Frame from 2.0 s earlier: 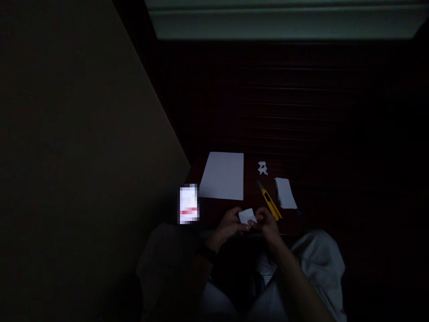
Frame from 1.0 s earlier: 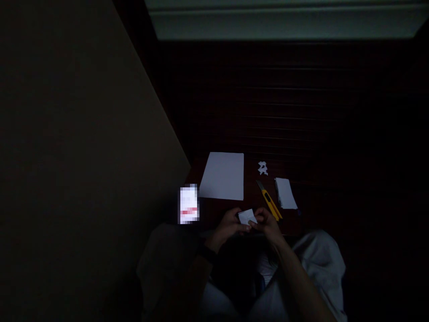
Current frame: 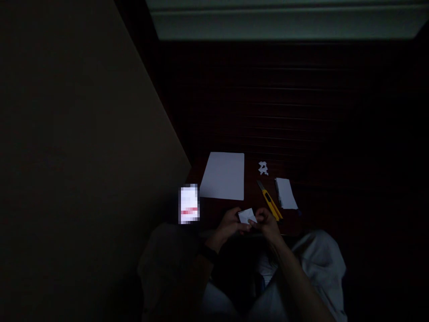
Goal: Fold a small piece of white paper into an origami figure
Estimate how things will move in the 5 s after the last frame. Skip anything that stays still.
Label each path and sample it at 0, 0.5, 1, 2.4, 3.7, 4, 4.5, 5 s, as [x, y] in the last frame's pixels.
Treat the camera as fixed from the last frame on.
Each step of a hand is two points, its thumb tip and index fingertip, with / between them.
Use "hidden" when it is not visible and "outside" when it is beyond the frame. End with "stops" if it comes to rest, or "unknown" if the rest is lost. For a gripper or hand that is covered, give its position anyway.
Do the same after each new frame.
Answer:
left hand: [251, 228]/[246, 217] [251, 228]/[247, 217] [250, 228]/[246, 217] [249, 225]/[248, 223] [247, 217]/[247, 220] stops
right hand: [251, 221]/[258, 217] [251, 219]/[260, 218] [250, 219]/[260, 218] [250, 230]/[253, 216] [248, 229]/[250, 212] [254, 225]/[255, 212] [253, 225]/[251, 219] [250, 221]/[249, 221]

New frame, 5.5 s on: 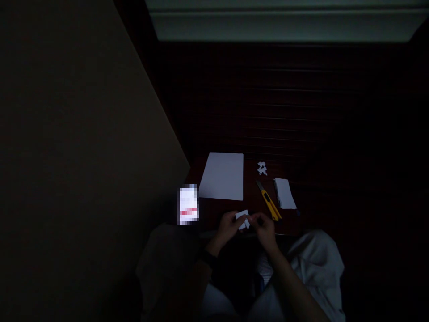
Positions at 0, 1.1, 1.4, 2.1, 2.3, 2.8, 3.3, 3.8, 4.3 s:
left hand: [246, 216]/[246, 220] [247, 219]/[247, 223] [245, 221]/[246, 217] [249, 226]/[246, 222] stops

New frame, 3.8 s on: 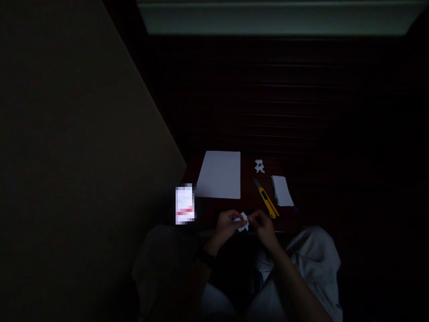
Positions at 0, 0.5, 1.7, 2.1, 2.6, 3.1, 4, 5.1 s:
small folded white paper square: [242, 222] [241, 222] [245, 223] [245, 220] [245, 219] [245, 222] [249, 219] [251, 216]
left hand: [246, 222]/[243, 220] [247, 223]/[241, 216] [243, 221]/[243, 219] [251, 232]/[248, 215] [250, 232]/[248, 214] [251, 233]/[249, 217] [247, 229]/[244, 215] [246, 222]/[246, 219]
right hand: [251, 217]/[252, 220] [247, 221]/[251, 215] [246, 223]/[248, 214] [247, 221]/[252, 212] [247, 224]/[249, 210] [248, 225]/[249, 214] stops

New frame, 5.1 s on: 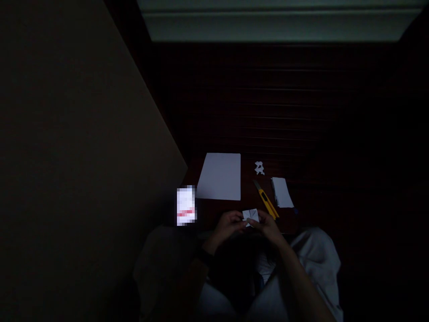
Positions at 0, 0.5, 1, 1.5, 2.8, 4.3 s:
small folded white paper square: [251, 217] [249, 218] [247, 219] [248, 221] [243, 223] [242, 220]
right hand: [251, 221]/[249, 216] [252, 222]/[250, 215] [250, 227]/[249, 216] [248, 230]/[249, 214] [251, 222]/[251, 213] [250, 222]/[251, 218]

